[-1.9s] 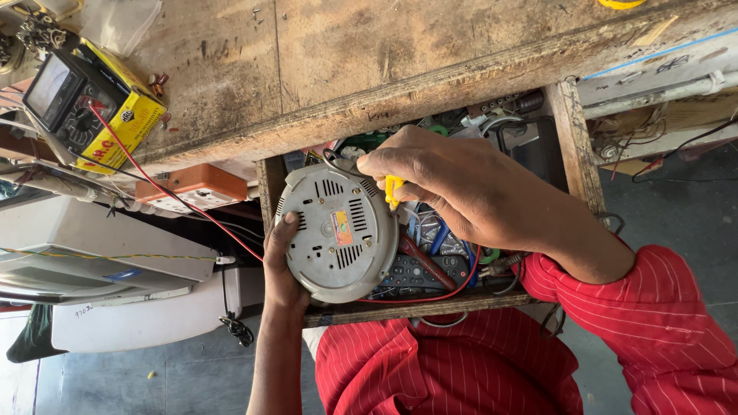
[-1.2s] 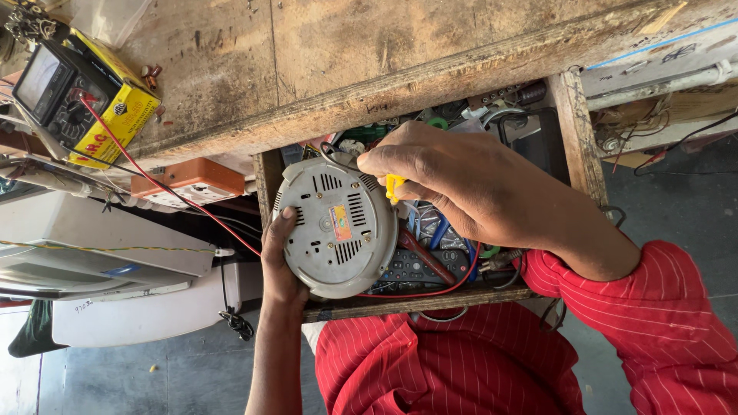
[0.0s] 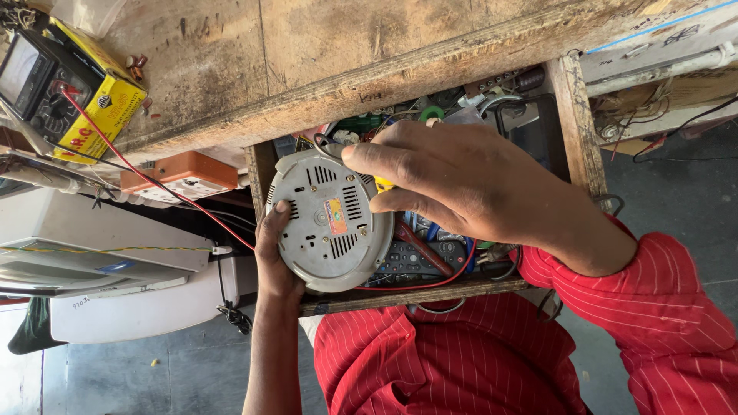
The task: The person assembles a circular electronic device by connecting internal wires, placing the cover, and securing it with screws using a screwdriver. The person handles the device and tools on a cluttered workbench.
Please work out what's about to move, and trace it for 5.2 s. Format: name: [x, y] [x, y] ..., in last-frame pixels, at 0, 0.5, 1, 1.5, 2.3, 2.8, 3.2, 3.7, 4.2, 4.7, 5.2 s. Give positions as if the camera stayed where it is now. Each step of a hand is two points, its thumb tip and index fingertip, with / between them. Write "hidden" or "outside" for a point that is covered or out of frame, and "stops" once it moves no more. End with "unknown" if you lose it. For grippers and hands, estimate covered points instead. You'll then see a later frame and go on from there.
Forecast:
yellow-handled screwdriver: [383, 184] [385, 194] [384, 182] [393, 205] [390, 225] [389, 224] [394, 219] [392, 221] [411, 174] [395, 191] [408, 186]
right hand: [375, 207]/[348, 157] [380, 220]/[350, 160] [375, 226]/[348, 147] [388, 212]/[336, 184] [409, 217]/[333, 217] [408, 213]/[337, 204] [387, 218]/[360, 197] [378, 227]/[357, 202] [403, 205]/[389, 139] [401, 207]/[368, 161] [408, 217]/[362, 197]

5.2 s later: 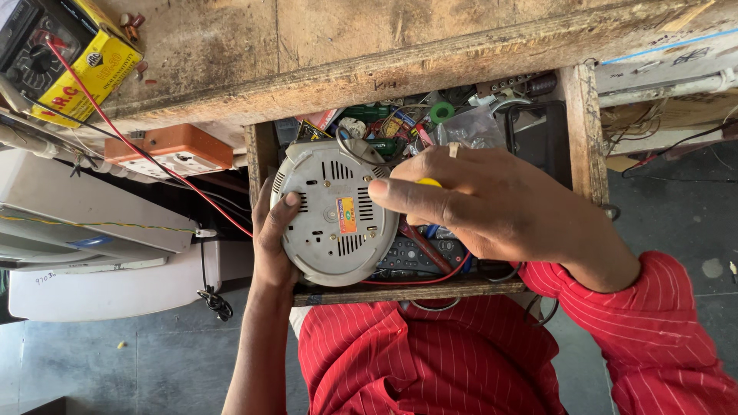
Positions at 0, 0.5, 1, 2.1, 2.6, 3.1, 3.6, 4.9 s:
round grey electronic device: [339, 214] [339, 214] [341, 215] [340, 216] [340, 215] [339, 216] [341, 216] [358, 219]
yellow-handled screwdriver: [427, 184] [427, 212] [420, 212] [449, 215] [430, 216] [435, 217] [422, 220] [484, 184]
left hand: [292, 201]/[299, 164] [292, 200]/[299, 164] [295, 201]/[300, 167] [299, 206]/[305, 172] [298, 205]/[305, 171] [297, 208]/[304, 171] [300, 207]/[304, 168] [361, 237]/[321, 158]
right hand: [418, 216]/[385, 192] [426, 226]/[387, 223] [395, 235]/[402, 193] [429, 228]/[401, 222] [427, 233]/[419, 205] [418, 230]/[417, 201] [418, 232]/[409, 194] [490, 194]/[577, 166]

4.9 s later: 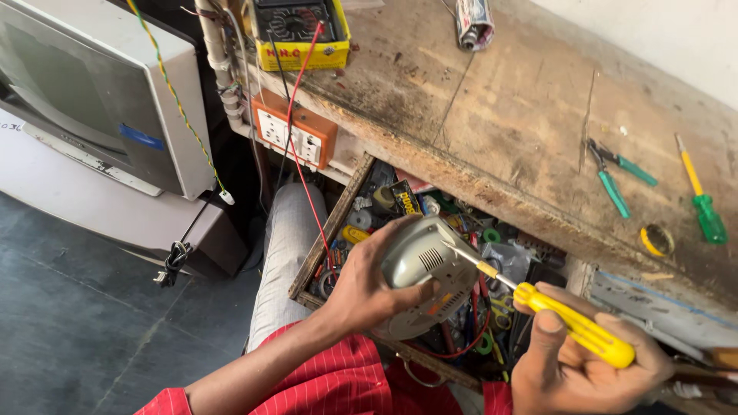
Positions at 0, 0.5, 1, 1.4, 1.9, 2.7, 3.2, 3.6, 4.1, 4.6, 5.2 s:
round grey electronic device: [427, 277] [427, 275] [431, 277] [432, 279] [437, 278] [430, 275] [429, 275] [430, 276] [433, 275] [438, 276] [463, 294]
yellow-handled screwdriver: [544, 305] [532, 305] [527, 314] [532, 315] [536, 313] [528, 307] [529, 294] [527, 296] [530, 288] [542, 310] [545, 362]
left hand: [430, 291]/[419, 218] [436, 292]/[421, 218] [439, 296]/[424, 220] [443, 300]/[429, 221] [446, 305]/[449, 222] [441, 300]/[449, 226] [434, 296]/[425, 205] [437, 293]/[425, 213] [437, 297]/[439, 223] [445, 301]/[433, 217] [463, 329]/[474, 242]
right hand: [552, 314]/[611, 327] [535, 309]/[585, 324] [523, 320]/[587, 323] [540, 329]/[588, 329] [550, 325]/[569, 318] [522, 313]/[595, 309] [512, 293]/[596, 292] [514, 299]/[598, 293] [522, 288]/[571, 281] [562, 325]/[599, 308] [563, 387]/[580, 363]

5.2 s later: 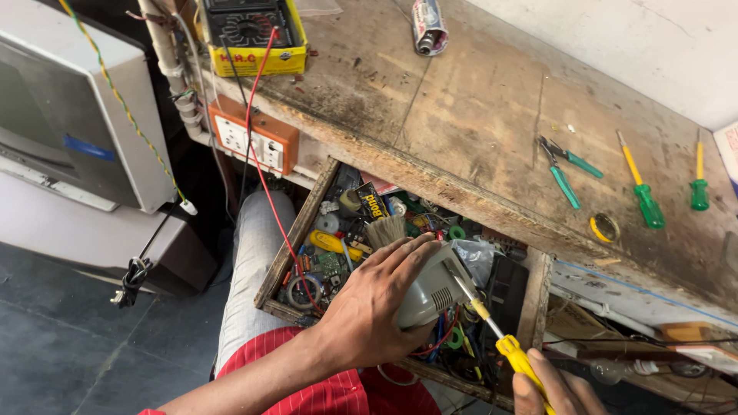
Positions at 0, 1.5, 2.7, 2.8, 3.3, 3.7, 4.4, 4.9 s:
round grey electronic device: [427, 290] [447, 311] [439, 313] [439, 313] [435, 299] [426, 272] [432, 257] [432, 261]
yellow-handled screwdriver: [511, 350] [527, 357] [476, 370] [478, 373] [479, 380] [500, 278] [498, 264] [496, 267]
left hand: [428, 325]/[434, 239] [444, 351]/[472, 266] [426, 346]/[461, 274] [424, 348]/[462, 276] [425, 332]/[455, 256] [418, 300]/[455, 227] [401, 268]/[387, 220] [284, 82]/[285, 75]
right hand: [528, 373]/[542, 349] [529, 368]/[521, 338] [479, 393]/[478, 360] [483, 394]/[483, 362] [487, 378]/[472, 346] [461, 306]/[500, 241] [474, 272]/[489, 240] [475, 265]/[484, 252]

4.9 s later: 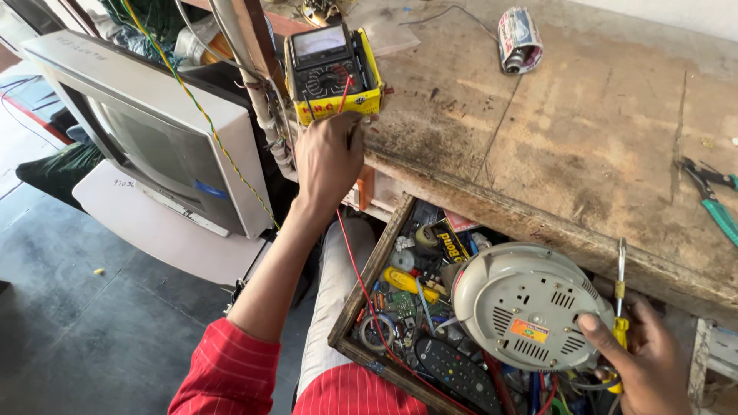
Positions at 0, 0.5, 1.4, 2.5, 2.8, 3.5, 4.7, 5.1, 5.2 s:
yellow-handled screwdriver: [620, 323] [618, 323] [625, 322] [624, 326] [624, 328] [622, 323] [633, 324] [650, 324] [655, 318]
small metal screw: hidden hidden [475, 188] [466, 189] [437, 167] hidden hidden hidden hidden
left hand: [361, 124]/[363, 118] [372, 117]/[369, 122] [462, 194]/[473, 183] [455, 187]/[465, 182] [429, 169]/[436, 163] [452, 250]/[469, 234] [471, 112]/[486, 109] [472, 104]/[484, 95] [480, 102]/[485, 96]
right hand: [588, 318]/[601, 300] [588, 321]/[602, 298] [594, 318]/[603, 298] [593, 319]/[606, 296] [594, 322]/[605, 299] [592, 321]/[606, 294] [627, 319]/[615, 310] [646, 317]/[630, 300] [646, 318]/[633, 301]

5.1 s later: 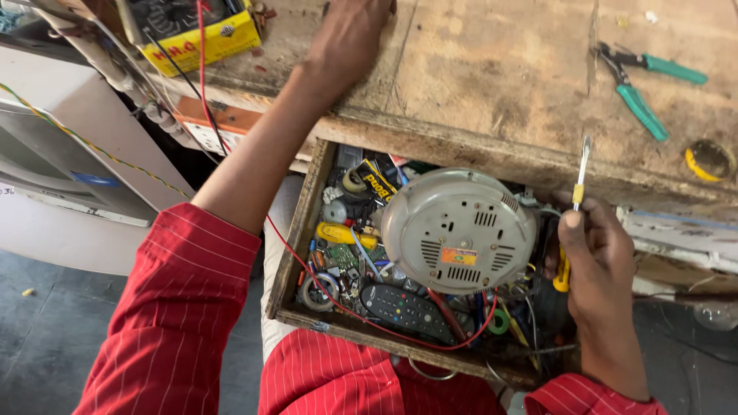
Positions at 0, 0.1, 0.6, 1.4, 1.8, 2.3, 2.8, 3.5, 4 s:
yellow-handled screwdriver: [573, 219] [577, 213] [588, 183] [472, 72] [474, 80] [495, 107] [479, 92] [480, 93] [502, 154]
left hand: [377, 13]/outside [384, 10]/[387, 0] [414, 43]/[417, 41] [434, 67]/[435, 55] [433, 69]/[431, 56] [405, 152]/[404, 148] [412, 183]/[411, 179] [412, 184]/[410, 182] [415, 190]/[413, 187]
right hand: [568, 214]/[556, 200] [568, 215]/[558, 200] [557, 181]/[563, 160] [456, 90]/[458, 77] [454, 101]/[464, 91] [472, 125]/[475, 119] [457, 105]/[464, 99] [462, 103]/[473, 101] [479, 174]/[487, 172]

